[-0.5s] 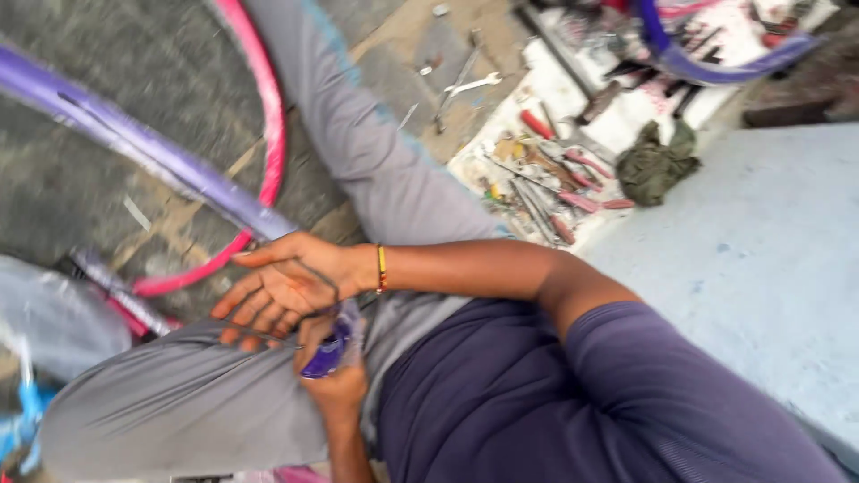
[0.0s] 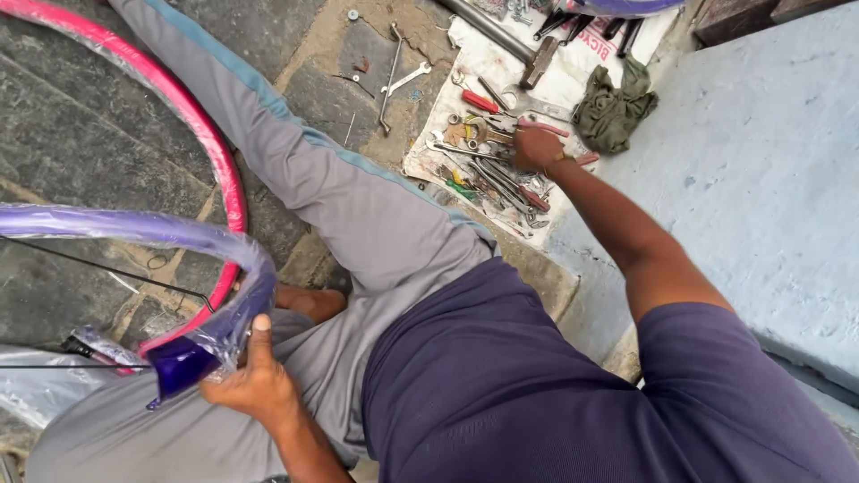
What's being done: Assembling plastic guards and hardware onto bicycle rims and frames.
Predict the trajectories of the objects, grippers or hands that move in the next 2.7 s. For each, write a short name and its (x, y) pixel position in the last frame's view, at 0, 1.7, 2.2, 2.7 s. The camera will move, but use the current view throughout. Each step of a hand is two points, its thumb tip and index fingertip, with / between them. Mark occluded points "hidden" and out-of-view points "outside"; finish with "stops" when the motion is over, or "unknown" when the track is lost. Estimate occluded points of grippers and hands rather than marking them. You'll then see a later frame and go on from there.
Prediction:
purple plastic-wrapped mudguard with wire stays: (181, 235) (89, 231) (93, 236) (114, 231)
long screwdriver with pink handle: (499, 158) (389, 294) (386, 285) (383, 286)
left hand: (260, 314)/(233, 314) (255, 264)/(230, 268) (262, 265)/(221, 269) (252, 266)/(228, 265)
right hand: (520, 154)/(521, 150) (442, 306)/(434, 319) (436, 304)/(435, 291) (436, 287)/(436, 301)

